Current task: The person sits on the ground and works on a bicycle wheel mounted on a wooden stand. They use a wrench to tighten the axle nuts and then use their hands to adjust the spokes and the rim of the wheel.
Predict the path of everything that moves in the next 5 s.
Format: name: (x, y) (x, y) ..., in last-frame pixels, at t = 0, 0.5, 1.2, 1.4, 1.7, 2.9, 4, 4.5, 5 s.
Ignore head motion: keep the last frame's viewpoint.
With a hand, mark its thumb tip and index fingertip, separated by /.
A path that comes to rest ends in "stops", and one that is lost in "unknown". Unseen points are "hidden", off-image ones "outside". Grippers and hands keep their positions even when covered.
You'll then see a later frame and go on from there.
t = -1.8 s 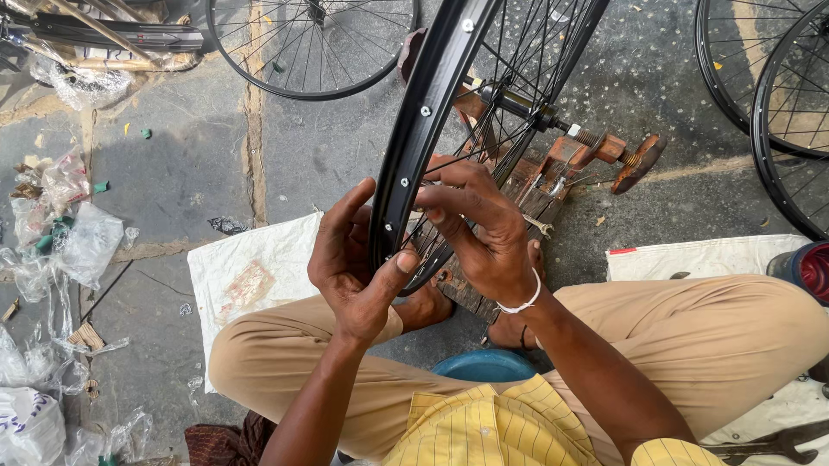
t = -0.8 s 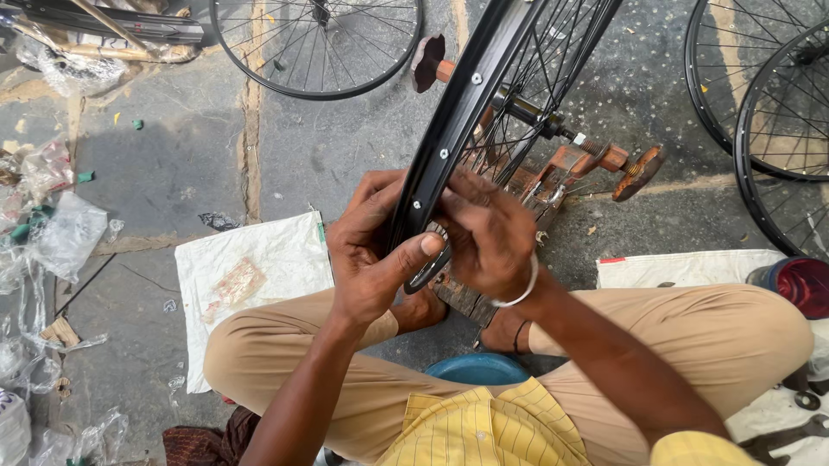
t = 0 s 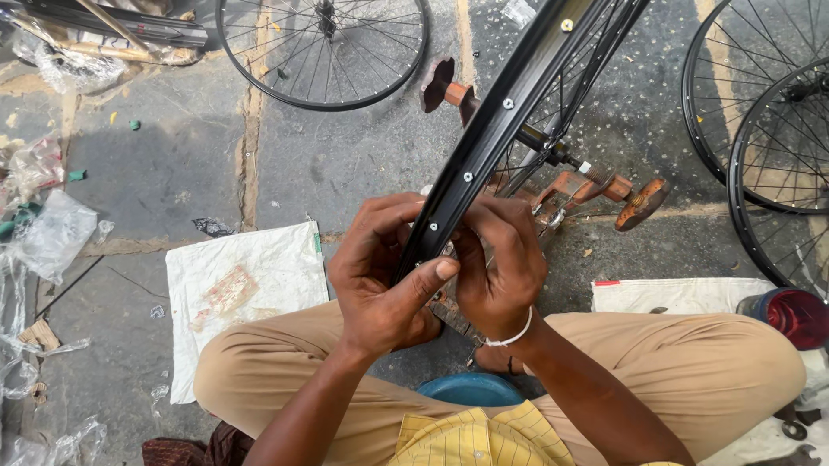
black spoked bicycle wheel: (514, 132) (524, 130) (517, 130) (527, 136) (535, 141) (516, 162) (508, 175) (491, 168) (506, 172)
small round metal spoke key: (449, 246) (460, 223) hidden hidden hidden hidden hidden hidden hidden
left hand: (449, 262)/(422, 202) (445, 264)/(414, 199) (451, 249)/(415, 179) (456, 252)/(428, 191) (461, 251)/(429, 180) (453, 266)/(428, 215) (456, 280)/(445, 208) (452, 269)/(414, 206) (462, 274)/(429, 205)
right hand: (459, 219)/(470, 203) (463, 225)/(451, 204) (451, 224)/(438, 170) (448, 227)/(437, 189) (442, 225)/(471, 198) (464, 240)/(438, 185) (457, 242)/(465, 222) (414, 227)/(415, 167) (471, 224)/(495, 197)

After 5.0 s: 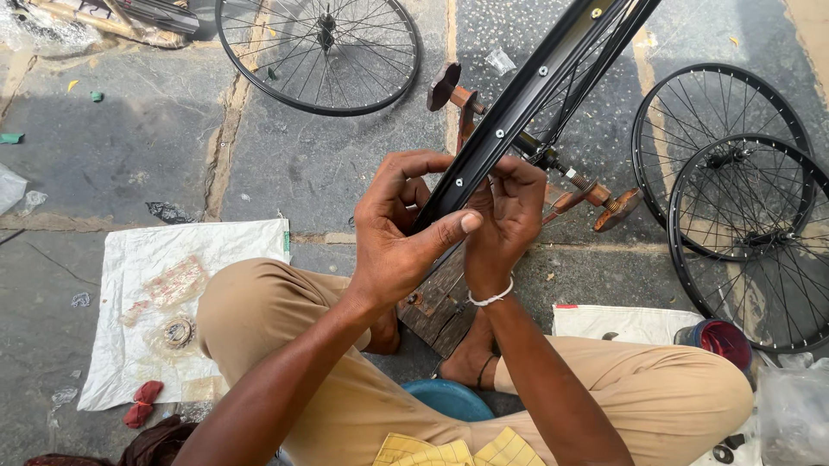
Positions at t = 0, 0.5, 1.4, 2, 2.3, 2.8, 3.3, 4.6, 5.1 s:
black spoked bicycle wheel: (522, 135) (526, 136) (522, 133) (528, 133) (517, 131) (523, 136) (526, 138) (533, 130) (560, 141)
small round metal spoke key: hidden hidden (487, 166) (473, 192) (465, 207) hidden hidden hidden hidden
left hand: (477, 218)/(451, 159) (475, 219)/(456, 175) (468, 214)/(445, 164) (474, 214)/(451, 156) (474, 214)/(461, 141) (475, 217)/(456, 141) (481, 219)/(459, 162) (482, 218)/(450, 159) (502, 188)/(471, 137)
right hand: (486, 179)/(501, 167) (462, 190)/(466, 145) (474, 179)/(497, 145) (460, 171)/(482, 148) (452, 198)/(480, 169) (482, 191)/(505, 164) (457, 181)/(471, 149) (475, 195)/(494, 165) (498, 159)/(495, 141)

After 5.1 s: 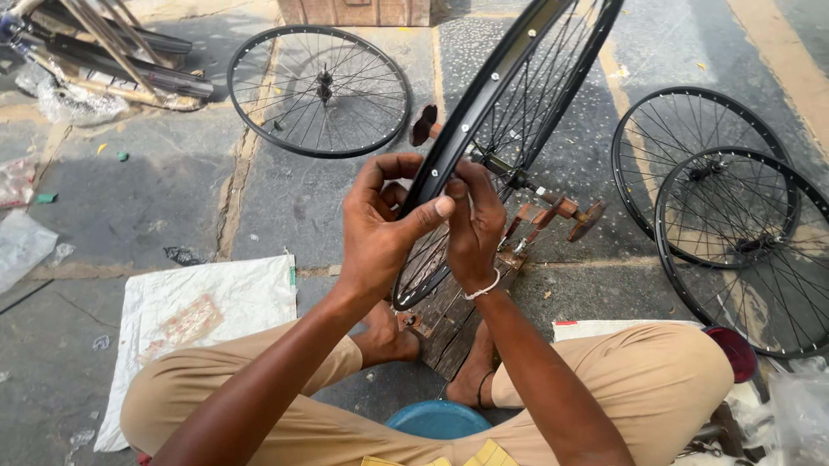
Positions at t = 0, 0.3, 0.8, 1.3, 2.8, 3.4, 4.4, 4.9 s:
black spoked bicycle wheel: (503, 155) (451, 188) (420, 204) (407, 230) (412, 206) (410, 214) (429, 186) (475, 129)
small round metal spoke key: hidden (494, 167) hidden hidden hidden hidden (423, 275) (444, 178)
left hand: (450, 199)/(424, 158) (458, 161)/(425, 106) (303, 269)/(312, 269) (358, 292)/(361, 290) (369, 247)/(360, 241) (388, 280)/(374, 272) (374, 280)/(350, 243) (437, 203)/(398, 159)
right hand: (455, 175)/(453, 160) (484, 185)/(490, 180) (436, 278)/(459, 303) (428, 274)/(452, 302) (430, 276)/(450, 306) (428, 278)/(450, 304) (419, 289)/(429, 285) (434, 204)/(418, 148)

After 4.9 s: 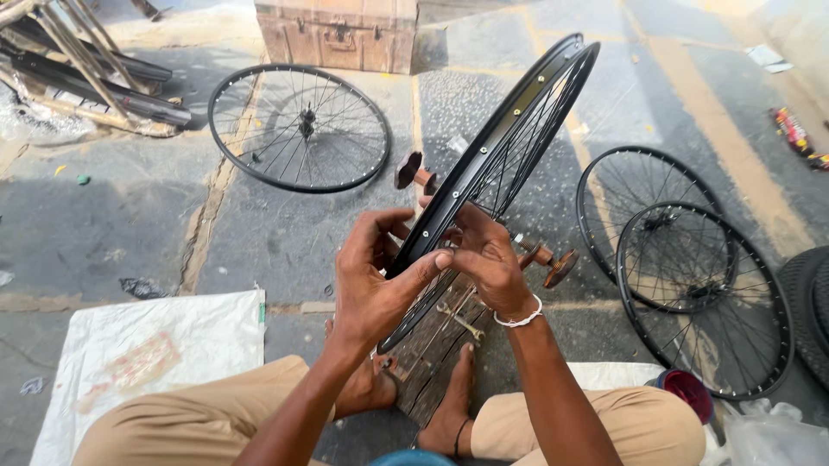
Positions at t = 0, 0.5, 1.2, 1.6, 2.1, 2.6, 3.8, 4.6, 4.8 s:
black spoked bicycle wheel: (486, 192) (496, 183) (504, 189) (502, 189) (498, 189) (495, 183) (499, 185) (464, 178) (438, 204)
small round metal spoke key: (453, 236) (459, 241) (460, 247) (467, 242) (476, 235) (484, 229) hidden (502, 223) hidden
left hand: (447, 261)/(410, 216) (448, 259)/(417, 215) (455, 261)/(425, 215) (455, 264)/(439, 211) (455, 262)/(428, 215) (450, 262)/(427, 200) (454, 258)/(428, 210) (391, 221)/(400, 202) (309, 295)/(320, 300)
right hand: (442, 261)/(429, 206) (425, 242)/(454, 220) (428, 237)/(458, 236) (445, 244)/(460, 209) (432, 239)/(452, 225) (478, 249)/(494, 232) (431, 239)/(460, 214) (494, 235)/(499, 236) (446, 282)/(450, 290)

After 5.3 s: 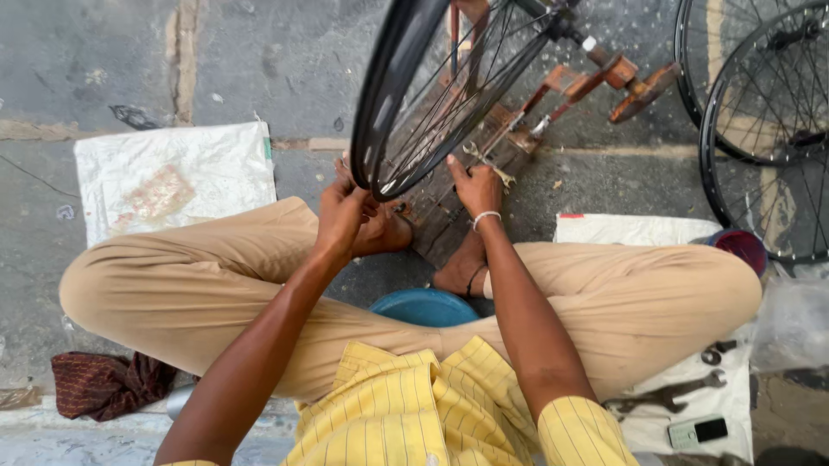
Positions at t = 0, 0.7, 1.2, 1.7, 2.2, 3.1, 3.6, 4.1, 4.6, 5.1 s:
black spoked bicycle wheel: (453, 71) (441, 97) (439, 93) (466, 102) (441, 103) (445, 100) (444, 96) outside outside outside
left hand: (364, 186)/(369, 193) (408, 210)/(392, 183) (385, 184)/(373, 188) (443, 50)/(450, 42) (403, 205)/(388, 187) (400, 206)/(386, 182) (389, 208)/(374, 201) (414, 169)/(392, 70) (467, 148)/(424, 66) (463, 156)/(431, 69)
right hand: (446, 163)/(470, 196) (443, 168)/(467, 200) (445, 169)/(468, 202) (450, 170)/(474, 201) (446, 170)/(471, 201) (447, 169)/(470, 201) (445, 173)/(467, 205) (460, 164)/(482, 132) (485, 130)/(475, 60) (450, 110)/(455, 52)

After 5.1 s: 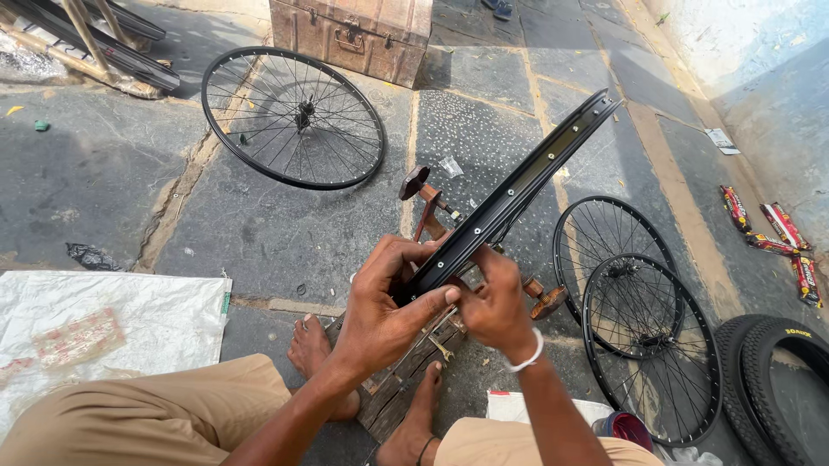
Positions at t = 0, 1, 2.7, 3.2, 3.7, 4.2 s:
black spoked bicycle wheel: (503, 207) (486, 212) hidden (421, 257) (461, 250) (457, 250)
small round metal spoke key: hidden (496, 226) hidden (394, 443) (396, 455) (414, 454)
left hand: (454, 291)/(437, 247) (425, 333)/(424, 251) unknown
right hand: (441, 269)/(443, 241) (489, 242)/(497, 232) (493, 221)/(501, 222) (397, 450)/(398, 438) (396, 458)/(398, 450) (412, 463)/(411, 444)

